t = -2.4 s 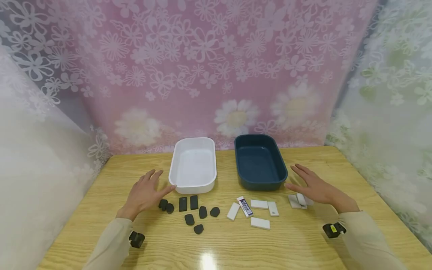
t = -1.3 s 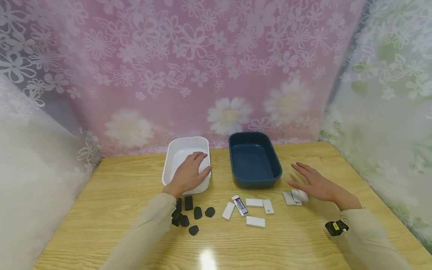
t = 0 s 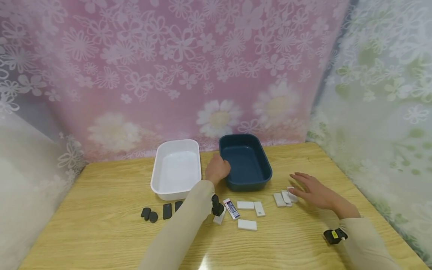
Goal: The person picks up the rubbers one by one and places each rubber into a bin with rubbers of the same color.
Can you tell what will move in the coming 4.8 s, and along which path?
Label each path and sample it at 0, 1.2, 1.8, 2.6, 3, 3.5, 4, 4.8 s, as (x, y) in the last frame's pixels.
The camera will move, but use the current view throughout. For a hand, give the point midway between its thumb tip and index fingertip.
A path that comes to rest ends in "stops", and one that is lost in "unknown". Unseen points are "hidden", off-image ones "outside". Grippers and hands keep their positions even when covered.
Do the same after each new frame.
white rectangular eraser: (293, 196) (293, 196) (290, 191) (286, 171) (252, 159) (240, 167) (240, 170) (240, 170)
right hand: (294, 182) (292, 191) (294, 189) (287, 168) (255, 155) (243, 166) (243, 165) (285, 186)

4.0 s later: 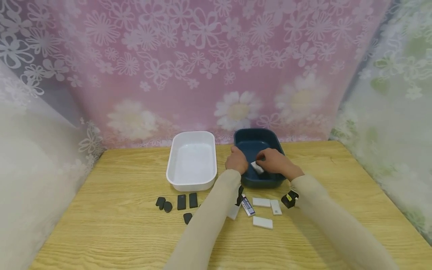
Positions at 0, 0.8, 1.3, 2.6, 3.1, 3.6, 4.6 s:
white eraser with printed sleeve: (305, 197) (305, 197) (307, 197) (281, 151) (263, 158) (260, 162) (265, 165)
right hand: (261, 162) (307, 187) (307, 195) (285, 152) (268, 159) (266, 162) (297, 160)

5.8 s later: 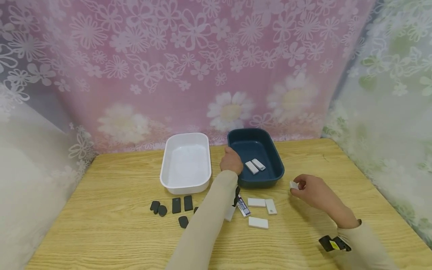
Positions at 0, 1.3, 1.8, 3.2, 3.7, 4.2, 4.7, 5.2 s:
white rectangular eraser: (294, 185) (245, 168) (244, 172) (247, 175) stops
white eraser with small mark: (271, 206) (271, 206) (271, 206) (271, 206) (270, 204) (272, 200) (271, 171) (263, 149)
right hand: (296, 187) (251, 172) (251, 175) (275, 197) (274, 205) (274, 200) (272, 171) (265, 148)

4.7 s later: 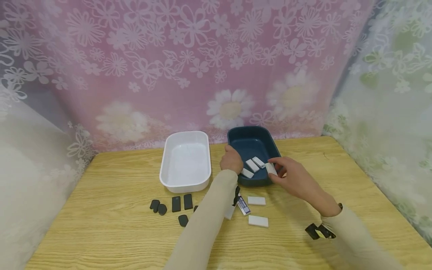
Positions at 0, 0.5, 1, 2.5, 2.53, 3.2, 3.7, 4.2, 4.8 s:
white eraser with small mark: (271, 170) (263, 148) (258, 150) (260, 156) stops
white rectangular eraser: (257, 200) (257, 200) (257, 200) (257, 200) (257, 200) (257, 200) (256, 201) (263, 184) (253, 161)
right hand: (272, 169) (265, 147) (264, 150) (268, 164) (269, 165) (262, 201) (262, 200) (270, 186) (259, 162)

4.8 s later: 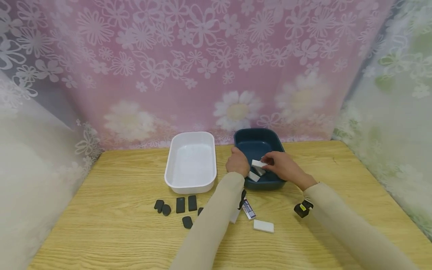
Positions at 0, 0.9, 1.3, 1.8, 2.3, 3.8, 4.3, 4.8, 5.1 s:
white rectangular eraser: (263, 226) (263, 226) (263, 226) (263, 226) (264, 225) (262, 157) (262, 159) stops
right hand: (266, 165) (268, 167) (274, 192) (267, 226) (267, 226) (269, 159) (269, 163) (279, 140) (282, 145)

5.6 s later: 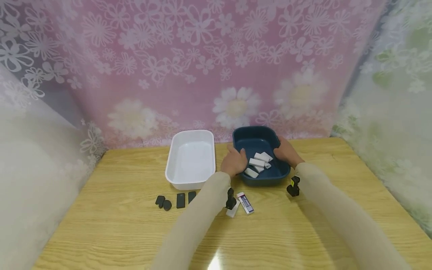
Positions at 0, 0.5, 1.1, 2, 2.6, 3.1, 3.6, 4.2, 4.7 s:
white rectangular eraser: (233, 209) (233, 209) (235, 204) (250, 157) (258, 169) (258, 172) (252, 173) stops
left hand: (241, 148) (238, 189) (235, 208) (250, 162) (259, 167) (262, 169) (253, 195) (246, 205) (246, 206)

